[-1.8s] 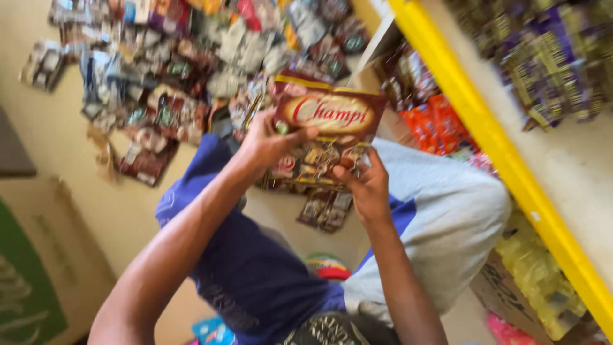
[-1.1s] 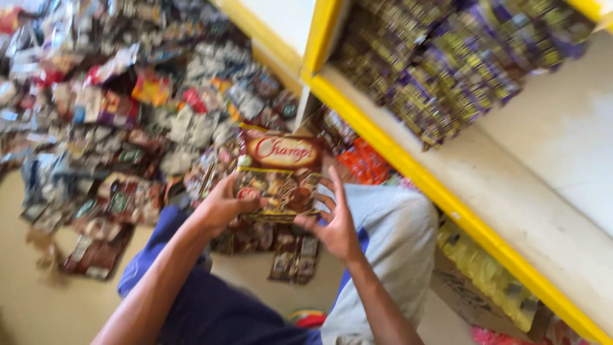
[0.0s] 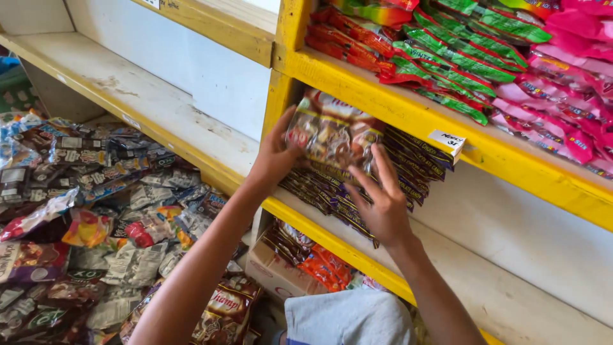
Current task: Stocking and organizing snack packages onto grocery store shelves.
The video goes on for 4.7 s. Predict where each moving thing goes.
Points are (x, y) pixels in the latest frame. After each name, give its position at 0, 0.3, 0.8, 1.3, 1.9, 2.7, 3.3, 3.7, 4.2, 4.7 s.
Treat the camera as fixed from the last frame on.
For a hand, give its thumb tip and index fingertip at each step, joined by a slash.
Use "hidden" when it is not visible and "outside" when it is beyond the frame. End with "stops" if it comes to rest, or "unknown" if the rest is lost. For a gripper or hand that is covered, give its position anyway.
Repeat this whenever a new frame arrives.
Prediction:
brown Champi candy bag: (332, 134) (337, 110) (341, 103) (329, 94) (329, 94) (329, 94) (329, 94) hidden hidden hidden
brown Champi candy bag: outside outside outside outside outside outside outside outside outside (272, 332)
left hand: (306, 148)/(295, 110) (324, 114)/(321, 89) (321, 134)/(332, 104) (331, 136)/(341, 101) (325, 131)/(331, 93) (306, 156)/(313, 114) (251, 249)/(237, 210) (224, 274)/(204, 262) (237, 310)/(220, 295) (243, 307)/(224, 299)
right hand: (349, 184)/(352, 167) (361, 134)/(355, 118) (363, 119)/(363, 107) (339, 142)/(345, 111) (329, 151)/(336, 111) (330, 134)/(333, 94) (290, 260)/(294, 242) (289, 329)/(293, 319) outside outside

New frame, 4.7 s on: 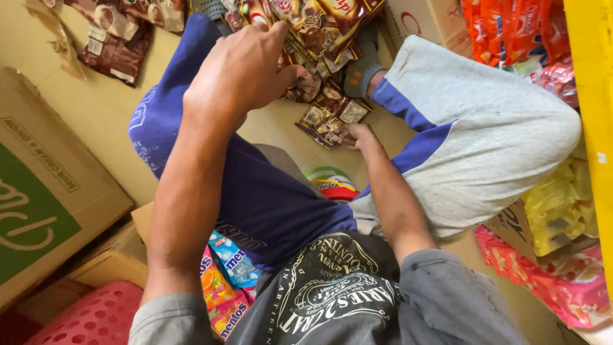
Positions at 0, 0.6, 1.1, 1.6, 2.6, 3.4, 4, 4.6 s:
brown Champi candy bag: (332, 117) (331, 105) (362, 20) (414, 49) (492, 27) (430, 66) (524, 49) (582, 68)
left hand: (302, 69)/(275, 43) (326, 111)/(314, 83) (335, 75)/(330, 44) (357, 76)/(374, 30) (430, 35)/outside (419, 48)/(400, 13) (451, 82)/(452, 34) (486, 96)/(511, 45)
right hand: (338, 126)/(341, 129) (322, 105)/(328, 97) (376, 55)/(376, 34) (422, 66)/(423, 24) (489, 87)/(520, 32) (442, 82)/(460, 35) (492, 105)/(551, 43) (523, 140)/(608, 87)

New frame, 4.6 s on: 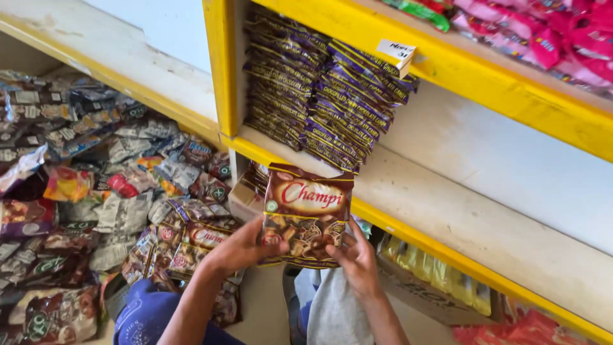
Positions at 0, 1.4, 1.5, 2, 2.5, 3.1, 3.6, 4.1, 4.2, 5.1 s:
brown Champi candy bag: (306, 217) (348, 54) (345, 55) (340, 55) (344, 45) hidden hidden hidden hidden hidden
left hand: (286, 241)/(288, 221) (322, 64)/(313, 25) (320, 73)/(325, 30) (322, 80)/(328, 34) (253, 152)/(247, 103) (189, 310)/(179, 320) (159, 337)/(152, 342) outside outside (158, 240)/(148, 236)
right hand: (328, 249)/(344, 214) (382, 65)/(395, 60) (379, 62)/(392, 58) (368, 63)/(386, 45) (374, 144)/(387, 129) (301, 219)/(305, 217) (303, 225)/(307, 225) (333, 261)/(341, 254) (333, 261)/(337, 256) (169, 235)/(169, 228)

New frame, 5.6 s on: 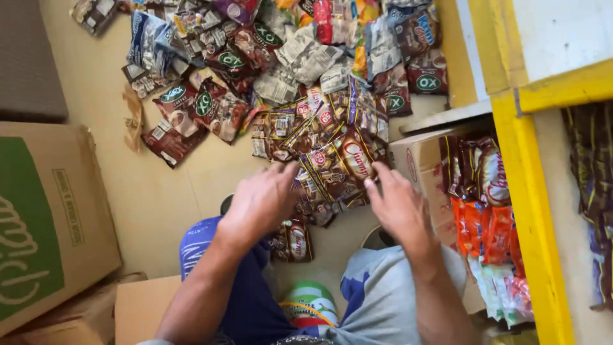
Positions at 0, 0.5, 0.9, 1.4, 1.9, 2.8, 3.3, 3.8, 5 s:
brown Champi candy bag: (289, 240) (289, 240) (289, 240) (282, 243) (296, 245) (381, 337) (422, 327) (408, 310) (422, 305)
left hand: (302, 190)/(294, 165) (270, 187)/(258, 172) (267, 188)/(256, 178) (285, 195)/(274, 188) (296, 200)/(294, 188) (358, 236)/(360, 207) (375, 247)/(383, 212) (368, 235)/(371, 211) (362, 213)/(356, 208)
right hand: (368, 178)/(377, 160) (393, 192)/(404, 179) (332, 222)/(342, 222) (294, 237)/(302, 227) (303, 238)/(311, 233) (465, 279)/(451, 233) (417, 261)/(438, 232) (429, 255)/(424, 218) (389, 290)/(482, 244)

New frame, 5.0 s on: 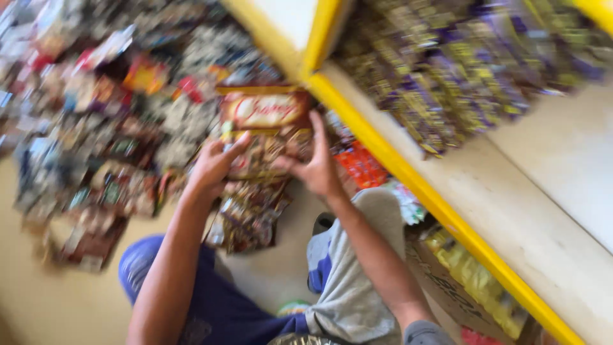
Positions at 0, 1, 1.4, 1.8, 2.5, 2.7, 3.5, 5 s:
brown Champi candy bag: (266, 132) (368, 214) (365, 194) (368, 194) (366, 206) (390, 206) (457, 175) (475, 156)
left hand: (245, 142)/(248, 149) (338, 244)/(345, 200) (332, 231)/(341, 180) (326, 230)/(339, 177) (313, 218)/(327, 178) (331, 213)/(343, 172) (411, 178)/(425, 152) (410, 205)/(425, 166)
right hand: (276, 164)/(310, 114) (355, 266)/(384, 232) (349, 260)/(387, 230) (350, 258)/(385, 232) (348, 251)/(377, 228) (367, 250)/(399, 227) (441, 201)/(463, 186) (454, 186)/(469, 178)

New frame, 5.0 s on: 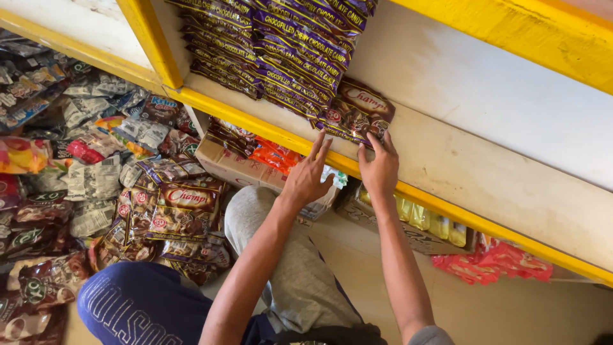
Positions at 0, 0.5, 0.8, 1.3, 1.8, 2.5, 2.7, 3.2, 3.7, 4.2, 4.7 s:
brown Champi candy bag: (356, 114) (358, 114) (360, 116) (358, 116) (369, 111) (364, 119) stops
brown Champi candy bag: (184, 211) (184, 211) (184, 211) (184, 211) (184, 211) (184, 211) (184, 211) (184, 211) (184, 211) (216, 189) (238, 193)
left hand: (330, 177)/(327, 138) (317, 162)/(309, 136) (308, 155)/(303, 136) (292, 156)/(290, 145) (368, 180)/(366, 172) (262, 169)/(258, 166) unknown
right hand: (361, 145)/(369, 133) (369, 147)/(372, 142) (369, 147)/(373, 136) (365, 149)/(370, 136) (378, 145)/(380, 132) (371, 146)/(371, 128) (369, 146)/(372, 129) (354, 164)/(358, 156) (259, 213)/(271, 207) (256, 209)/(266, 200) (269, 217)/(279, 210)

